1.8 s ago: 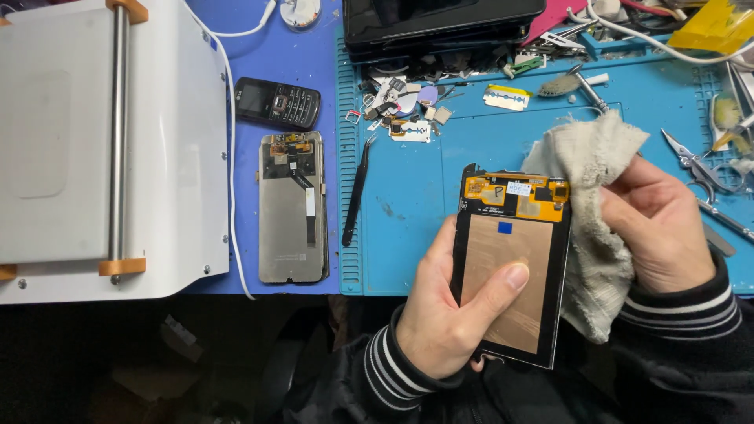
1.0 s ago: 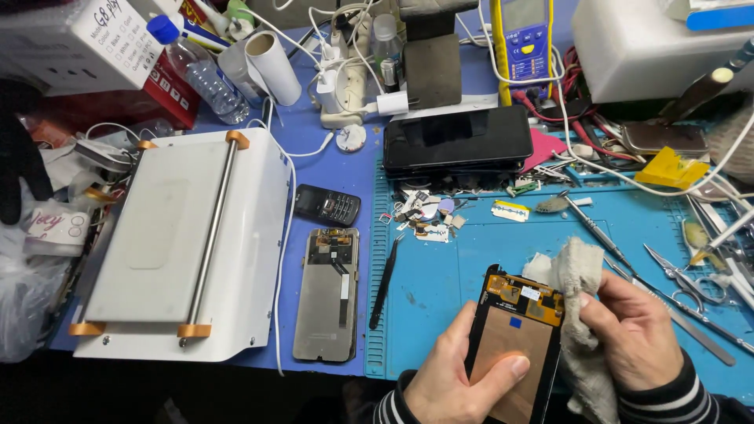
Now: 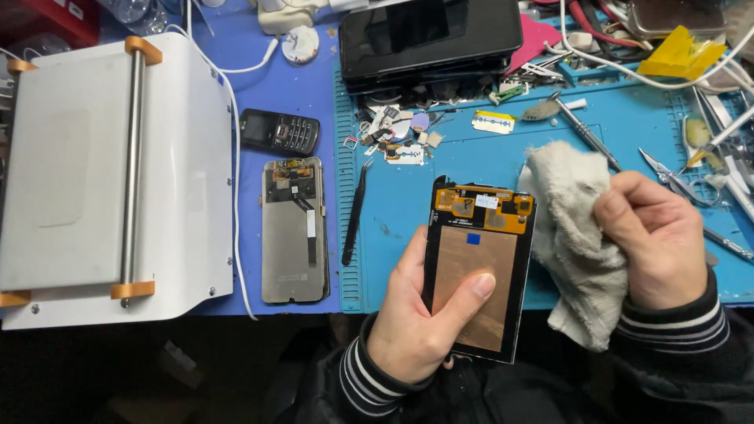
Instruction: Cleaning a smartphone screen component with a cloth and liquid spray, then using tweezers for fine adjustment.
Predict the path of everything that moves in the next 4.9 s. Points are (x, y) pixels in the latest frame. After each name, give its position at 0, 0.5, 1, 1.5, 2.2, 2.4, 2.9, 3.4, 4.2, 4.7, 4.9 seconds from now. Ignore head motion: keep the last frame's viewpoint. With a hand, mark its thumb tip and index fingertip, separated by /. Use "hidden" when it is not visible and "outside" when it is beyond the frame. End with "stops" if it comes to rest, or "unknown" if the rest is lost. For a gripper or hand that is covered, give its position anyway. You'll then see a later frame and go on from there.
phone screen panel with copper back and orange flex cable: (475, 271) (488, 270) (491, 291) (464, 272) (453, 265) (455, 266) (453, 262) (444, 261) (452, 272) (430, 264) (430, 264)
grey-white cleaning cloth: (577, 236) (566, 242) (573, 237) (573, 246) (585, 241) (587, 242) (585, 245) (592, 230) (577, 240) (581, 244) (580, 259)
left hand: (484, 286)/(479, 227) (499, 286)/(492, 235) (494, 314)/(499, 253) (473, 287)/(473, 237) (465, 279)/(457, 224) (465, 280)/(456, 227) (463, 276)/(456, 229) (455, 272)/(434, 220) (437, 272)/(443, 233) (526, 258)/(521, 217) (562, 231)/(561, 216)
right hand: (598, 206)/(596, 200) (564, 218)/(556, 204) (605, 215)/(609, 206) (602, 205)/(597, 194) (619, 201)/(587, 180) (624, 195)/(597, 178) (622, 204)/(601, 184) (621, 195)/(662, 154) (592, 218)/(619, 169) (621, 215)/(644, 161) (600, 239)/(622, 180)

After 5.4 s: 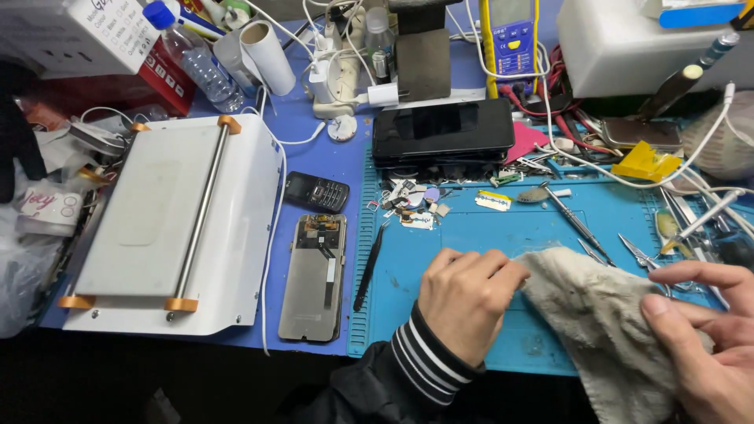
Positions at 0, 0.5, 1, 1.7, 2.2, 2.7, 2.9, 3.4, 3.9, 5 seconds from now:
phone screen panel with copper back and orange flex cable: (444, 319) (444, 319) (444, 319) (444, 319) (444, 319) (444, 319) (444, 319) (444, 319) (452, 337) (552, 307)
grey-white cleaning cloth: (601, 324) (602, 345) (625, 326) (618, 339) (564, 349) (547, 396) outside outside (579, 403) (622, 383)
left hand: (511, 278)/(521, 269) (567, 302)/(575, 273) (518, 293)/(528, 287) (521, 314)/(520, 276) (557, 389)/(542, 359) (526, 392)/(540, 348) outside/(516, 385) outside (445, 393)/(445, 391) (454, 352)/(452, 343)
right hand: (652, 311)/(670, 270) (618, 309)/(627, 270) (703, 298)/(696, 272) (649, 334)/(655, 300) (590, 405)/(586, 308) outside/(572, 381) outside (660, 376)/(629, 396) (553, 383)/(554, 359) (609, 330)/(607, 296)

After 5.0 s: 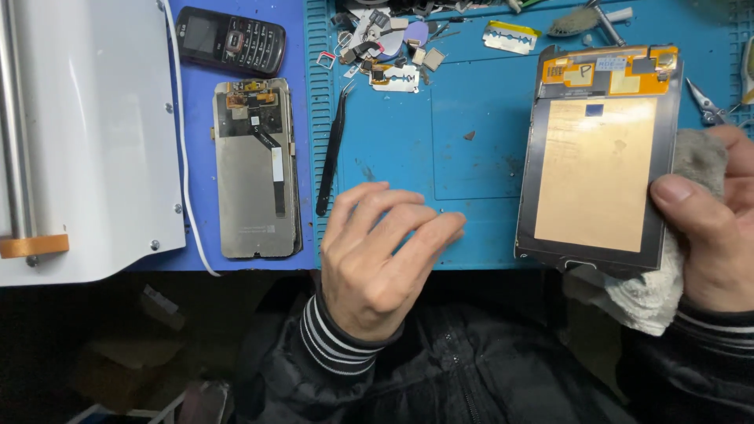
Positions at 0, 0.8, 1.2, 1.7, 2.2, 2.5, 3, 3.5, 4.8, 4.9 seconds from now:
phone screen panel with copper back and orange flex cable: (598, 163) (600, 150) (630, 141) (616, 141) (610, 138) (624, 135) (616, 139) (584, 152) (602, 142) (573, 154)
grey-white cleaning cloth: (660, 253) (645, 249) (660, 253) (652, 243) (649, 241) (658, 246) (651, 241) (632, 247) (651, 242) (634, 241)
left hand: (461, 233)/(458, 223) (480, 227)/(471, 240) (451, 223)/(437, 168) (499, 234)/(501, 239) (492, 229)/(499, 230) (485, 233)/(483, 231) (497, 238)/(499, 241) (480, 238)/(480, 241) (475, 224)/(471, 188) (496, 220)/(486, 164)
right hand: (669, 192)/(676, 145) (655, 190)/(682, 157) (693, 183)/(704, 135) (670, 188)/(695, 147) (668, 182)/(696, 141) (687, 177)/(708, 130) (672, 195)/(703, 154) (643, 196)/(665, 172) (659, 184)/(669, 152) (630, 196)/(650, 158)

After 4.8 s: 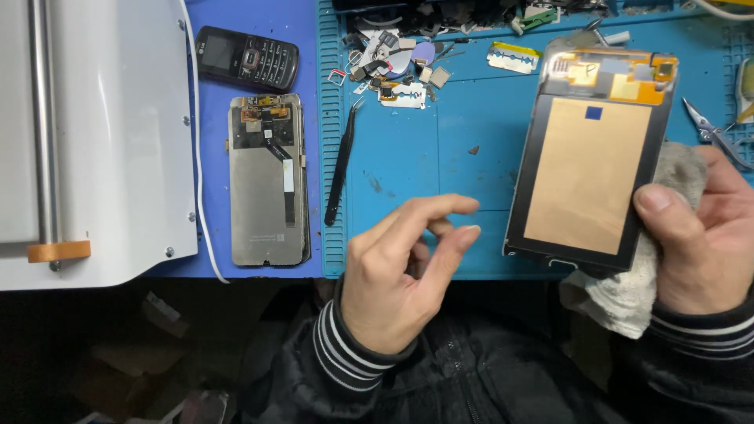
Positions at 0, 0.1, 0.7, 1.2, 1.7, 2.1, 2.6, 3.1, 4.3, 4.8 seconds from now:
phone screen panel with copper back and orange flex cable: (591, 159) (565, 170) (472, 165) (480, 168) (490, 181) (545, 244) (515, 212) (542, 253) (486, 190) (494, 195)
grey-white cleaning cloth: (642, 253) (627, 253) (597, 275) (588, 282) (582, 286) (643, 196) (618, 243) (627, 271) (676, 247) outside
left hand: (474, 235)/(469, 201) (494, 231)/(483, 179) (476, 166)/(462, 121) (497, 186)/(474, 144) (504, 202)/(493, 145) (546, 263)/(538, 199) (524, 234)/(516, 163) (535, 274)/(538, 214) (478, 168)/(485, 150) (504, 190)/(506, 154)
right hand: (646, 198)/(654, 168) (620, 209)/(637, 173) (589, 238)/(588, 205) (550, 258)/(556, 244) (551, 263)/(554, 256) (629, 160)/(639, 153) (594, 206)/(605, 210) (606, 217)/(597, 206) (649, 216)/(628, 197) unknown

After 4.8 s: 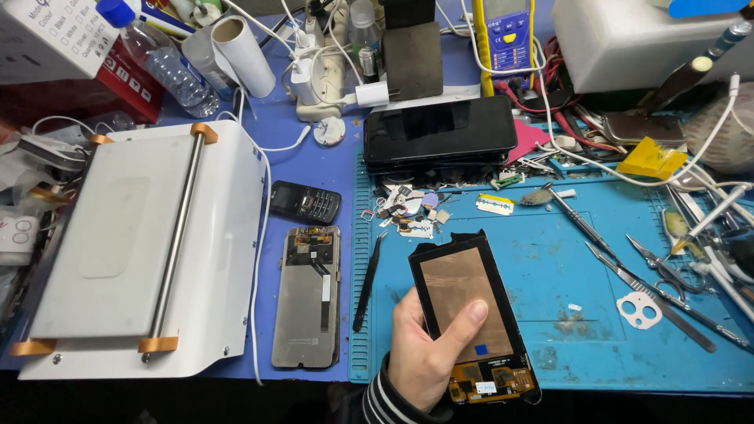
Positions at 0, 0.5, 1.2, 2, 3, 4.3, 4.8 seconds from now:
grey-white cleaning cloth: (706, 289) outside outside outside outside outside outside
left hand: (478, 313)/(477, 289) (482, 324)/(477, 304) (479, 326)/(473, 305) (470, 322)/(461, 294) (464, 322)/(455, 292) unknown

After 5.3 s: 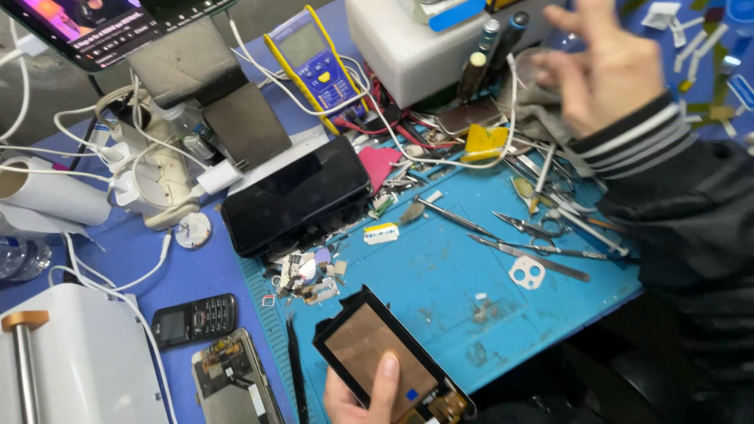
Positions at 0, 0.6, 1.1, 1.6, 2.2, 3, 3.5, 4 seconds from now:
phone screen panel with copper back and orange flex cable: (389, 365) (358, 353) (362, 370) (396, 401) (400, 400) (406, 406) (390, 414) outside
grey-white cleaning cloth: (544, 108) (544, 108) (544, 108) (544, 108) (557, 135) (602, 159) hidden hidden
left hand: (390, 364)/(368, 333) (372, 362)/(353, 334) (363, 366)/(345, 346) (397, 400)/(379, 374) (403, 404)/(389, 378) (412, 413)/(401, 395) (400, 419)/(387, 397) outside
right hand: (563, 54)/outside (724, 347)/(720, 336) outside (664, 289)/(661, 269) (566, 149)/(607, 134) (620, 146)/(645, 120) unknown

